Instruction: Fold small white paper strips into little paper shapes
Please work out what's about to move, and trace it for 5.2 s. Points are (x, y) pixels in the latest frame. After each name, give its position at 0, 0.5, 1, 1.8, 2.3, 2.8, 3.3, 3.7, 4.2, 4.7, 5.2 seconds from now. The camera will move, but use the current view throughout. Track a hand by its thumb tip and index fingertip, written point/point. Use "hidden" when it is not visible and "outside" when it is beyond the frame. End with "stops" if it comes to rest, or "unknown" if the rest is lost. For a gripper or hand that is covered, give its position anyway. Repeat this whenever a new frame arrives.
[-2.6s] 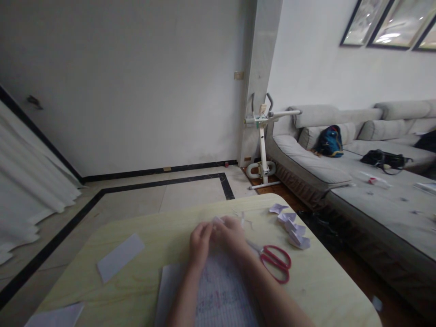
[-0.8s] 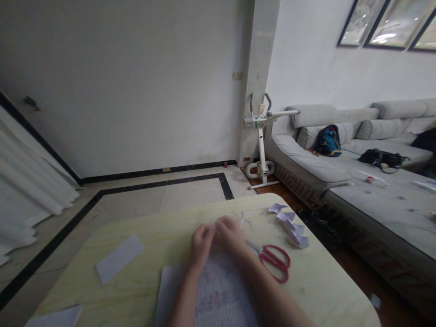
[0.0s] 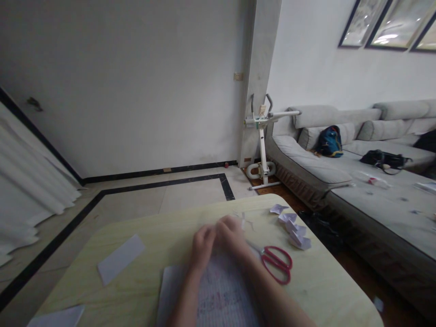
left hand: (216, 227)/(219, 232) (213, 225)/(215, 230) (212, 227)/(214, 233) (216, 231)/(217, 236) (216, 230)/(217, 239) (211, 226)/(213, 237) (211, 227)/(212, 238) (212, 226)/(213, 238) (212, 226)/(215, 237) (215, 227)/(216, 232) (214, 226)/(215, 225)

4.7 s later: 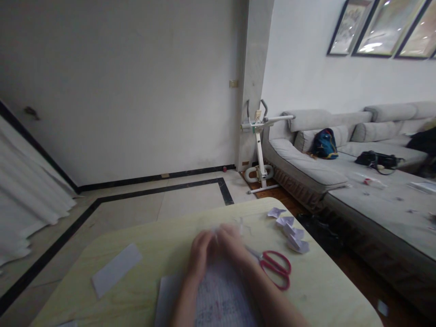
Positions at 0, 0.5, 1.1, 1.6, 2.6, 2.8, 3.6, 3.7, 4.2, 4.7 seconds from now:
left hand: (212, 234)/(214, 238) (212, 232)/(213, 231) (216, 234)/(215, 227) (213, 233)/(214, 227) (208, 233)/(209, 225) (208, 234)/(211, 226) (209, 232)/(207, 227) (210, 231)/(207, 226) (212, 232)/(212, 229) (212, 232)/(215, 229)
right hand: (217, 232)/(219, 240) (217, 233)/(215, 239) (220, 229)/(219, 240) (216, 229)/(218, 232) (213, 234)/(212, 228) (214, 234)/(212, 229) (216, 233)/(213, 231) (217, 231)/(215, 226) (216, 228)/(215, 231) (216, 229)/(215, 234)

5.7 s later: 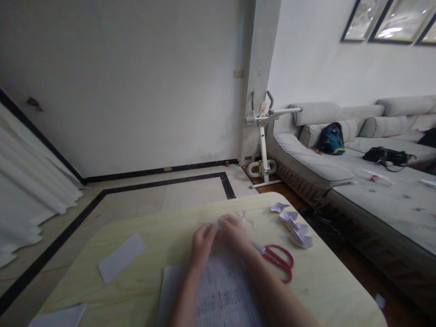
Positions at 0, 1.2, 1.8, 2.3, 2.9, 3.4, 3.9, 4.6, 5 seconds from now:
right hand: (220, 220)/(220, 224) (221, 219)/(221, 225) (219, 222)/(219, 225) (221, 219)/(222, 224) (216, 222)/(217, 224) (218, 224)/(218, 228) (216, 229)/(217, 230) (222, 224)/(221, 225) (221, 226)/(221, 227)

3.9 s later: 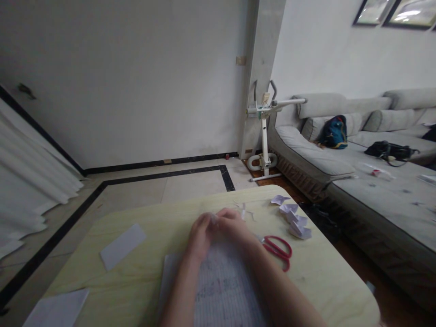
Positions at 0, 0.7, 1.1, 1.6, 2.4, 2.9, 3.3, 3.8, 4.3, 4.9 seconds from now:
left hand: (211, 216)/(214, 221) (219, 218)/(221, 222) (221, 219)/(220, 225) (222, 220)/(223, 226) (216, 219)/(217, 231) (212, 218)/(211, 231) (215, 220)/(213, 230) (216, 219)/(216, 226) (214, 216)/(216, 221) (214, 215)/(215, 217)
right hand: (217, 221)/(218, 221) (222, 216)/(221, 216) (221, 217)/(221, 219) (225, 216)/(224, 219) (221, 216)/(224, 222) (221, 219)/(224, 223) (222, 220)/(225, 225) (223, 215)/(226, 221) (220, 218)/(220, 224) (215, 218)/(216, 226)

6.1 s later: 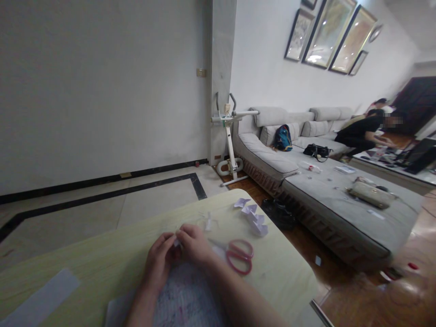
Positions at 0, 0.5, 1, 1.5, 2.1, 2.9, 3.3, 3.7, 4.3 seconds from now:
small white folded paper: (177, 240) (175, 235) (176, 232) (174, 233) (173, 233) (167, 233) (163, 235) (166, 236) (166, 233)
left hand: (179, 237)/(177, 239) (175, 234)/(175, 235) (174, 234)/(175, 233) (171, 233)/(173, 232) (169, 232)/(171, 231) (162, 232)/(166, 229) (158, 233)/(163, 233) (161, 232)/(164, 233) (166, 232)/(167, 232)
right hand: (178, 233)/(181, 242) (179, 234)/(178, 241) (179, 231)/(178, 234) (178, 230)/(176, 234) (177, 229)/(176, 232) (175, 234)/(176, 237) (170, 242)/(172, 243) (168, 240)/(172, 248) (174, 237)/(175, 245)

